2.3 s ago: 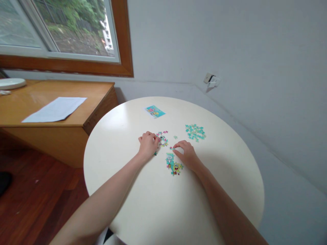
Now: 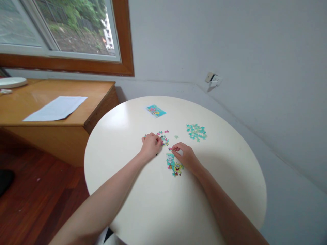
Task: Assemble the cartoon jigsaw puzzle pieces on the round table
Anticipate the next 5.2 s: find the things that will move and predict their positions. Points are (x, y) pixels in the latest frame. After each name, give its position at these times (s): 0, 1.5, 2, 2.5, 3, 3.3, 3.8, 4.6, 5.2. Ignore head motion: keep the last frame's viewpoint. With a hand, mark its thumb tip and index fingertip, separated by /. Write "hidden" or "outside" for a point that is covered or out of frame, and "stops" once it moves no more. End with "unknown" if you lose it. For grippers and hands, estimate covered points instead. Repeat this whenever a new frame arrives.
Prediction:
left hand: (160, 140)/(161, 144) (162, 142)/(162, 147) (162, 142)/(163, 147) (162, 141)/(162, 147) (170, 146)/(169, 149) (169, 146)/(168, 150) stops

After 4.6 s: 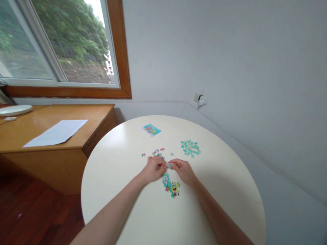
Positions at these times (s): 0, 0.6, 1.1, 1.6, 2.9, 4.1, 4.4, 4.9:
left hand: (164, 167)/(165, 171) (165, 165)/(166, 170) (161, 163)/(163, 167) (151, 152)/(152, 156) (144, 149)/(141, 155) (144, 150)/(141, 156) (144, 149)/(142, 156) (154, 150)/(149, 157)
right hand: (170, 164)/(167, 165) (169, 164)/(169, 166) (170, 165)/(171, 168) (172, 162)/(173, 169) (169, 164)/(172, 171) (169, 165)/(172, 172) (169, 165)/(172, 172) (170, 162)/(172, 169)

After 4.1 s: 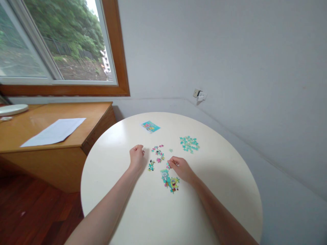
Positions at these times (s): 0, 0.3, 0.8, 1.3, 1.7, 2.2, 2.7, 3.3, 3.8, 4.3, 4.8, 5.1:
small teal and pink jigsaw piece: (169, 166) (169, 166) (169, 163) (167, 164) (162, 158) (163, 158) (165, 164) (165, 164) (166, 165) (167, 166) hidden hidden
partly assembled cartoon puzzle section: (170, 182) (170, 182) (170, 182) (170, 182) (170, 181) (173, 175) stops
left hand: (143, 147)/(140, 153) (143, 146)/(141, 153) (153, 147)/(148, 154) (171, 163)/(166, 162) (164, 157)/(163, 155) (165, 157)/(162, 156) (167, 161)/(165, 162) (166, 162)/(165, 163) (166, 164)/(166, 164) (166, 166)/(166, 167) (167, 169)/(167, 171) (166, 169)/(167, 172)
right hand: (168, 161)/(171, 168) (168, 161)/(171, 168) (169, 158)/(171, 165) (167, 160)/(169, 167) (164, 169)/(163, 166) (167, 168)/(166, 161) (167, 168)/(166, 163) (169, 165)/(166, 163) stops

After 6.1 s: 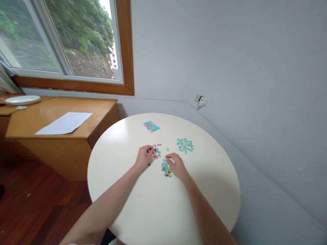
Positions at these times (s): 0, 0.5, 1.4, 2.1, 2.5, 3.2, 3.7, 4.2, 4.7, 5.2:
left hand: (153, 149)/(154, 151) (151, 149)/(153, 150) (150, 154)/(152, 156) (147, 153)/(150, 154) (147, 155)/(150, 153) stops

